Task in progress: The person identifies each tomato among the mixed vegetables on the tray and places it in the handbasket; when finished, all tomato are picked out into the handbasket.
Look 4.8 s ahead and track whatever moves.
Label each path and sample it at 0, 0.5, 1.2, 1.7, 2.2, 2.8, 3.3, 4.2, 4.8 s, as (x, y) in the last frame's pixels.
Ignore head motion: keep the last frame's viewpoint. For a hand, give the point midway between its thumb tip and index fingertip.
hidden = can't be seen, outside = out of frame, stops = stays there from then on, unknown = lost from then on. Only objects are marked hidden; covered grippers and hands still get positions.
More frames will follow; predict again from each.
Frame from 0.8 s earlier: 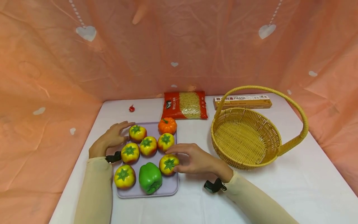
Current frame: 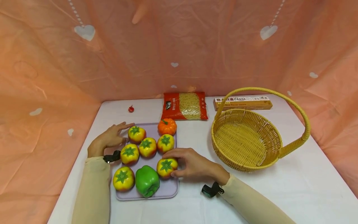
yellow-red tomato: (167, 167) (178, 159) (223, 128) (225, 132) (222, 138) stops
yellow-red tomato: (166, 143) (166, 143) (166, 143) (166, 143) (166, 143) (166, 143) (165, 144) (166, 148) (165, 153)
right hand: (165, 168) (176, 158) (223, 127) (224, 131) (218, 130) (174, 137) (164, 138) (165, 147) (165, 152)

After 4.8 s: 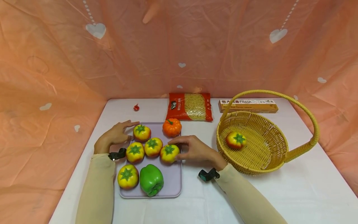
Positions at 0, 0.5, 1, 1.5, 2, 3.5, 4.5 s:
yellow-red tomato: (170, 153) (180, 153) (223, 148) (241, 148) (230, 142) (235, 144) (235, 144)
right hand: (169, 152) (180, 150) (224, 148) (240, 146) (228, 142) (152, 142) (152, 147)

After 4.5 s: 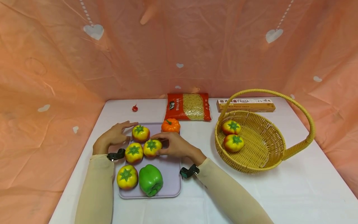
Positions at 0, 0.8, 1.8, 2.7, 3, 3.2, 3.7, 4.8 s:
yellow-red tomato: (153, 148) (167, 145) (240, 149) (234, 147) (239, 148) (243, 149) stops
right hand: (151, 147) (167, 144) (239, 146) (222, 134) (209, 132) (193, 133) (156, 131) (136, 132)

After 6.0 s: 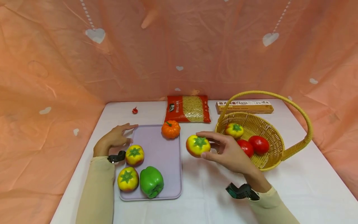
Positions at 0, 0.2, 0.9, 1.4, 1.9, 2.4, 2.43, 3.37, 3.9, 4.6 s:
yellow-red tomato: (198, 146) (219, 144) (228, 137) stops
yellow-red tomato: (135, 156) (135, 156) (135, 156) (135, 156) (135, 156) (135, 156) (135, 156) (135, 154) (136, 156) (140, 149)
right hand: (196, 145) (218, 145) (226, 137) (223, 133) (204, 133) (167, 144) (165, 145) (134, 154) (132, 155) (137, 149)

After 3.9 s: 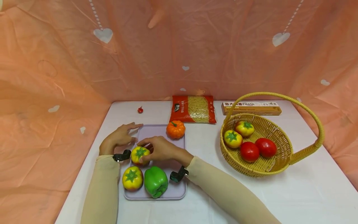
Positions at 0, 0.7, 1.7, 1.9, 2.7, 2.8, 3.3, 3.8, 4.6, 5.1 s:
yellow-red tomato: (140, 156) (145, 149) (196, 158) (212, 157) (238, 146) (237, 145) (232, 140) (234, 145) stops
right hand: (137, 154) (142, 148) (194, 156) (211, 156) (236, 145) (234, 144) (229, 139) (223, 140) (155, 167) (131, 179)

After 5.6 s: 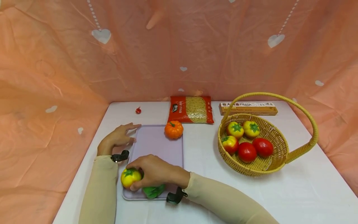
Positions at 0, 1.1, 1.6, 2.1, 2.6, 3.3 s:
yellow-red tomato: (131, 178) (166, 159) (223, 147) (240, 151) (239, 152) (232, 150)
right hand: (126, 179) (165, 159) (223, 149) (239, 151) (235, 153) (232, 139)

